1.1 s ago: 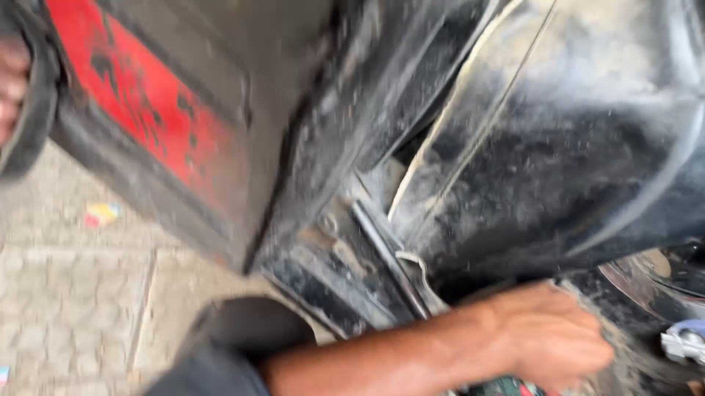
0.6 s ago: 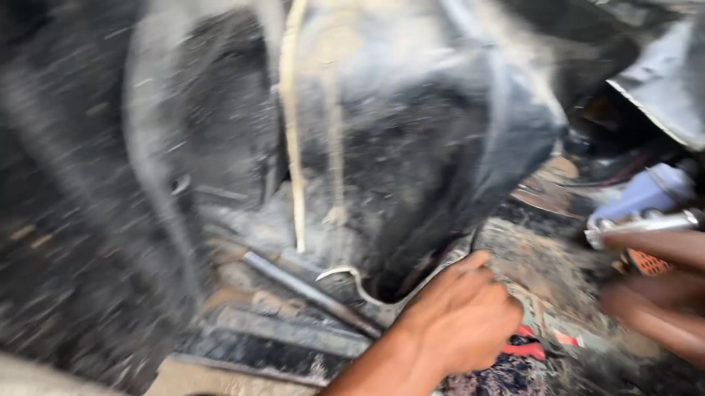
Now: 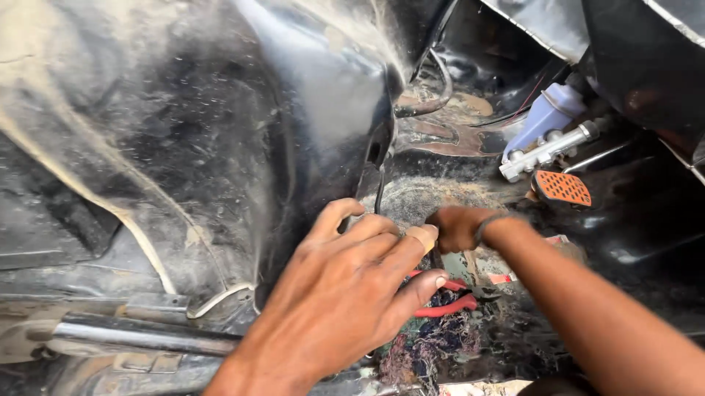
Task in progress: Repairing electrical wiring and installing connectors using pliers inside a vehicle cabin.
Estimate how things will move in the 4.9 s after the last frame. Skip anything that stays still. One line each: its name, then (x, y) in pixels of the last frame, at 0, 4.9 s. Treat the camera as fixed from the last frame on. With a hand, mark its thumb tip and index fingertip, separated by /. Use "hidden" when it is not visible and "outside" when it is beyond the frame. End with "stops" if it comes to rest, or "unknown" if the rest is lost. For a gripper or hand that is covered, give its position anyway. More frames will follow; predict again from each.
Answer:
right hand: (433, 253)/(423, 236) outside

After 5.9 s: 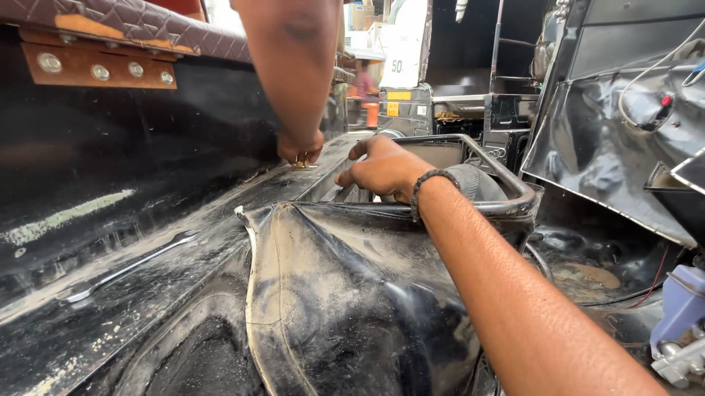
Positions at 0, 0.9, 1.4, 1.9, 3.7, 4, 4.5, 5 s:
brass battery terminal clamp: (301, 163) (352, 224) (396, 276) outside hidden outside outside outside
left hand: (118, 381)/(125, 369) (249, 121)/(252, 112) outside outside outside outside outside outside
right hand: (339, 182)/(354, 159) (324, 160)/(312, 122) (438, 324)/(395, 286) outside (654, 169)/(623, 175) outside outside outside

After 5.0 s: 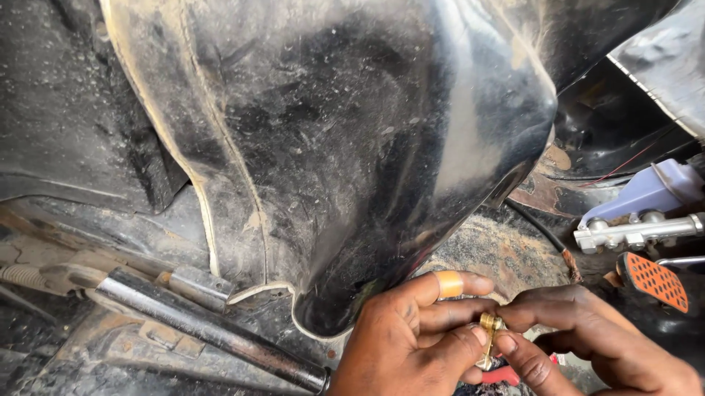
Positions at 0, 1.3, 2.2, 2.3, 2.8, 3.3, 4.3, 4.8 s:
brass battery terminal clamp: (489, 335) (498, 311) (489, 332) (489, 332) (489, 332) (486, 324) (473, 322) (440, 308)
left hand: (479, 328)/(482, 292) (487, 325)/(495, 289) (476, 319)/(491, 287) (475, 317)/(492, 286) (482, 333)/(495, 292) (478, 330)/(487, 284) (471, 323)/(471, 268) (436, 312)/(437, 245)
right hand: (517, 345)/(509, 321) (531, 343)/(538, 319) (529, 335)/(526, 303) (523, 341)/(519, 309) (520, 341)/(520, 310) (507, 340)/(510, 310) (491, 338)/(481, 285) (454, 344)/(454, 277)

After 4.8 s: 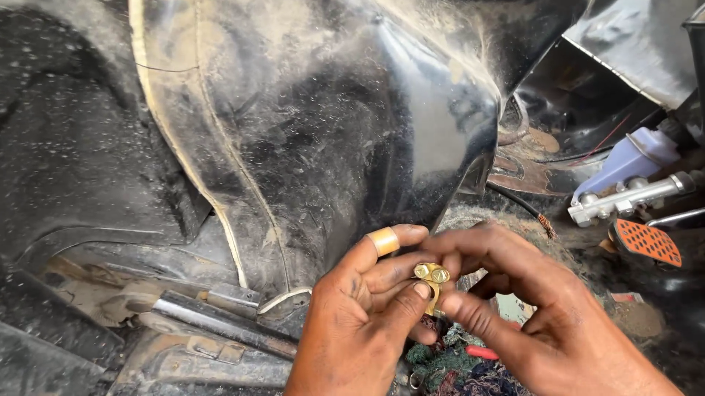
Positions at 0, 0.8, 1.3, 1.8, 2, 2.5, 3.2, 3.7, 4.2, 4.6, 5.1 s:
brass battery terminal clamp: (431, 282) (446, 268) (467, 267) (469, 254) (488, 260) (593, 284) (524, 294) (510, 284) (512, 288) (561, 278) (562, 264)
left hand: (426, 283)/(424, 233) (439, 272)/(451, 236) (455, 271)/(474, 245) (465, 265)/(478, 232) (479, 273)/(484, 234) (494, 297)/(497, 246) (514, 304)/(505, 261) (495, 292)/(480, 250) (495, 287)/(483, 259) (507, 286)/(497, 263) (540, 260)/(528, 233)
right hand: (444, 308)/(439, 256) (459, 289)/(462, 269) (476, 279)/(472, 261) (466, 291)/(473, 259) (493, 285)/(494, 261) (612, 305)/(625, 281) (538, 329)/(542, 283) (513, 306)/(525, 270) (536, 322)/(535, 279) (566, 289)/(589, 263) (559, 272)/(589, 240)

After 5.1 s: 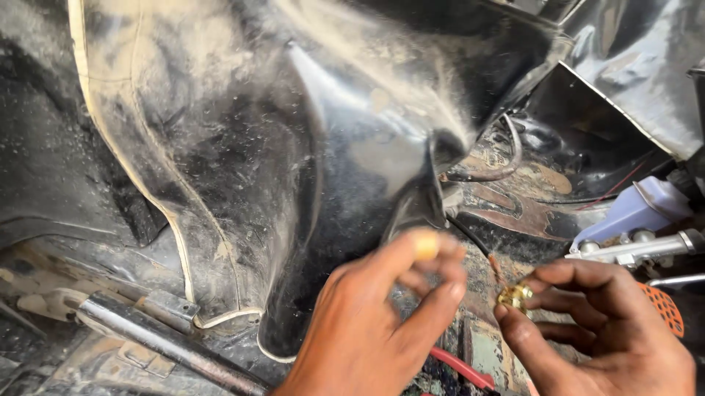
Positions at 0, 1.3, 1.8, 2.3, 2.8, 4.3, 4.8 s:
brass battery terminal clamp: (513, 298) (503, 293) (504, 291) (500, 287) (506, 283) (503, 272) (503, 271)
black cable with stripped copper end: (474, 239) (473, 273) (475, 274) (472, 272) hidden (471, 255) (463, 253)
left hand: (457, 291)/(456, 258) (461, 276)/(489, 224) (468, 278)/(495, 221) (465, 281)/(498, 220) (474, 288)/(494, 222) (457, 243)/(485, 213) (446, 248)/(478, 211)
right hand: (509, 307)/(547, 275) (499, 305)/(525, 284) (504, 303)/(527, 282) (501, 305)/(522, 280) (512, 299)/(534, 283) (508, 281)/(536, 268) (513, 289)/(527, 280)

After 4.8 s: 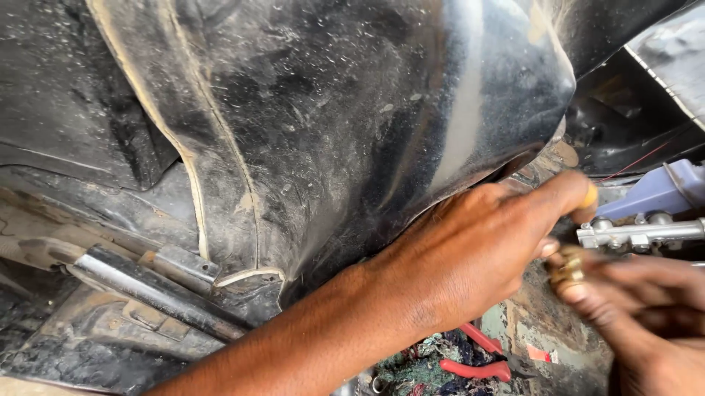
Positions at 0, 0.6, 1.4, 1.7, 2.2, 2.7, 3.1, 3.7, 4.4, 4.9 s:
brass battery terminal clamp: (567, 268) (567, 270) (537, 282) (549, 282) (535, 278) (552, 286) (577, 306) (560, 306) (523, 303) (593, 280)
black cable with stripped copper end: (562, 258) (559, 257) (546, 263) (551, 273) (550, 270) (549, 267) (575, 281) (573, 277) (593, 247) (563, 219)
left hand: (529, 247)/(582, 205) (565, 245)/(588, 221) (585, 218)/(566, 208) (580, 229)/(579, 224) (574, 237)/(571, 229) (560, 250)/(590, 212) (579, 262)/(608, 224) (579, 250)/(613, 223) (627, 262)/(627, 209) (537, 296)/(562, 242)
right hand: (580, 290)/(599, 281) (569, 279)/(609, 265) (528, 300)/(542, 270) (542, 300)/(561, 259) (522, 294)/(540, 251) (541, 304)/(551, 251) (567, 326)/(570, 288) (547, 335)/(560, 277) (524, 332)/(541, 282) (582, 298)/(600, 255)

